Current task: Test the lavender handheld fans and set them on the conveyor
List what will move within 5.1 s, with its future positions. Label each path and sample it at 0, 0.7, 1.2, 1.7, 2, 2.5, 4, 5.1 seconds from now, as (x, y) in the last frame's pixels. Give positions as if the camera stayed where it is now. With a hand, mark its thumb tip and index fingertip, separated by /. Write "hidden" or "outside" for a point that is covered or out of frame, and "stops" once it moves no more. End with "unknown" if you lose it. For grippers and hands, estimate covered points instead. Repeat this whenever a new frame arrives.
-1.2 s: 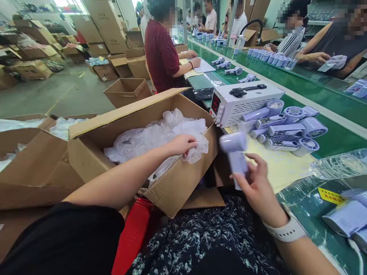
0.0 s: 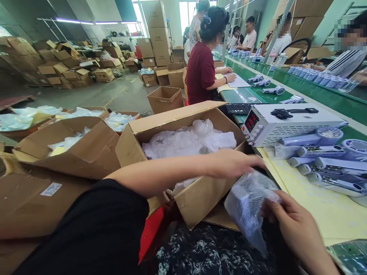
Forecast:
bubble wrap pouch: hidden hidden (228, 172) (238, 158) (200, 134) (220, 161) (244, 197) hidden
lavender handheld fan: (341, 183) (341, 183) (341, 183) (341, 183) (354, 184) (306, 186) (243, 199) hidden
left hand: (249, 170)/(259, 169) (197, 132)/(192, 132) (238, 171)/(244, 161) (231, 151)/(226, 146) (207, 124)/(205, 125) (226, 156)/(224, 160) unknown
right hand: (264, 198)/(261, 205) (234, 209)/(232, 205) (260, 174)/(255, 177) (276, 172)/(269, 186) (333, 173)/(337, 171) (303, 204)/(301, 185) (244, 196)/(245, 200) (243, 182)/(240, 170)

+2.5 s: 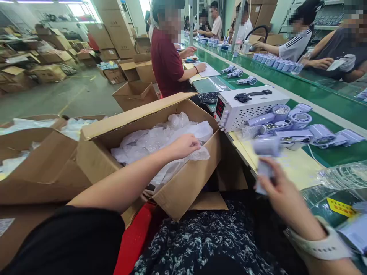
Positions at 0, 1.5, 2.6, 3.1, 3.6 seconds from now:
bubble wrap pouch: (194, 153) (220, 181) hidden hidden hidden
lavender handheld fan: (266, 159) (221, 183) hidden hidden hidden
bubble wrap pouch: hidden hidden (197, 155) (210, 146) (194, 133)
right hand: (261, 175)/(261, 160) (220, 180)/(221, 183) (211, 168)/(210, 157) (228, 142)/(228, 152) (291, 134)/(292, 133)

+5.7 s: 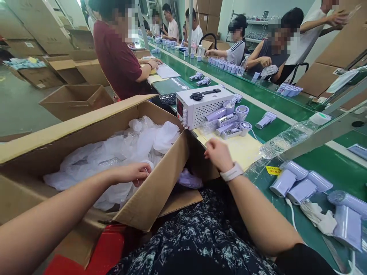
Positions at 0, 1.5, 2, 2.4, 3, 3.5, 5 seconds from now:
bubble wrap pouch: (143, 170) (158, 144) (200, 191) (186, 184) hidden hidden hidden
lavender handheld fan: (236, 131) (183, 163) (198, 195) (186, 187) hidden hidden hidden
bubble wrap pouch: hidden hidden hidden hidden (159, 138) (189, 150) (159, 148)
lavender handheld fan: (233, 117) (233, 117) (233, 117) (233, 117) (233, 117) (233, 117) (203, 140)
left hand: (156, 177)/(151, 178) (179, 161)/(190, 155) (207, 168)/(214, 159) (136, 151)/(132, 147) (152, 140)/(151, 126) (164, 131)/(162, 128) (157, 145)/(166, 146)
right hand: (203, 147)/(205, 147) (187, 159)/(180, 167) (209, 181)/(207, 167) (190, 178)/(191, 183) (185, 168)/(186, 156) (215, 150)/(216, 165) (206, 153)/(209, 136)

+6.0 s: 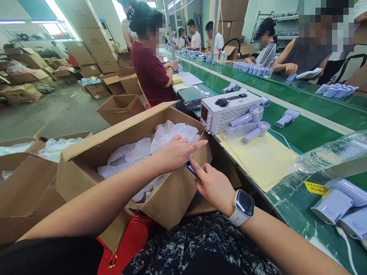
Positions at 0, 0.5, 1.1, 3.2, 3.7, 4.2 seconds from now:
bubble wrap pouch: (183, 137) (199, 137) (207, 146) hidden hidden hidden
lavender handheld fan: (192, 167) (215, 156) (225, 160) hidden hidden hidden
lavender handheld fan: hidden hidden hidden outside outside (364, 200)
white charging cable: (346, 244) (346, 244) (346, 244) (346, 244) (354, 245) (364, 246)
left hand: (190, 154)/(205, 144) (196, 155)/(212, 149) (207, 155)/(215, 142) (366, 249)/(353, 234) outside (363, 191)/(361, 199)
right hand: (198, 180)/(189, 163) (221, 157)/(213, 163) (231, 155)/(222, 164) outside outside (364, 250)/(345, 222)

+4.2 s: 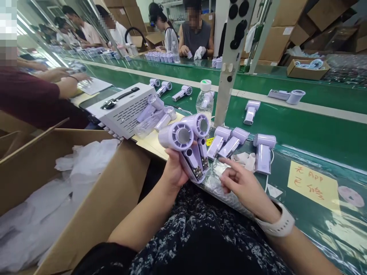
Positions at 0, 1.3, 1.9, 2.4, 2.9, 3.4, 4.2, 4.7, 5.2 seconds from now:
lavender handheld fan: (183, 149) (194, 149) (198, 150) (196, 164) (216, 181) (223, 189) (217, 187) (204, 141) (225, 157)
lavender handheld fan: (200, 140) (215, 142) (215, 142) (214, 158) (238, 190) (245, 202) (237, 188) (274, 166) (262, 167)
white wiping cloth: (245, 161) (245, 161) (245, 161) (250, 147) (246, 164) (241, 154) (253, 146) hidden hidden
white charging cable: (221, 170) (225, 183) (228, 177) (249, 194) (249, 194) (249, 194) (249, 194) (249, 194) hidden
left hand: (165, 147)/(194, 146) (175, 139)/(204, 154) (181, 146)/(207, 153) (174, 149)/(205, 168) (201, 161)/(224, 193) (210, 159)/(227, 200) (208, 170)/(226, 196) (209, 146)/(215, 135) (238, 174)/(230, 159)
right hand: (219, 173)/(216, 160) (224, 180)/(224, 194) (224, 174)/(221, 187) (253, 151)/(247, 151) (248, 166)/(238, 153) (254, 161)/(235, 166) (248, 147)/(262, 130) (263, 184)/(259, 166) (255, 179)/(251, 168)

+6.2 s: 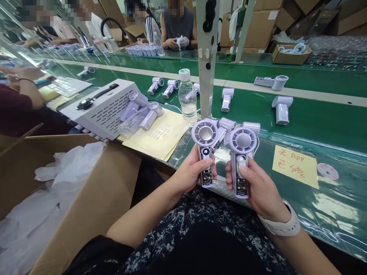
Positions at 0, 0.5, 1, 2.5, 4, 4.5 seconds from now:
lavender handheld fan: (205, 151) (201, 151) (201, 156) (218, 162) (202, 154) (166, 138)
lavender handheld fan: (241, 160) (236, 160) (234, 161) (252, 166) (312, 168) outside
left hand: (214, 161)/(210, 153) (210, 160)/(207, 152) (199, 149)/(204, 151) (211, 172)/(211, 153) (203, 139)/(190, 122) (160, 117)/(153, 90)
right hand: (237, 165)/(231, 165) (232, 164)/(227, 163) (242, 153)/(224, 163) (254, 157)/(247, 140) (302, 165)/(327, 136) outside/(365, 160)

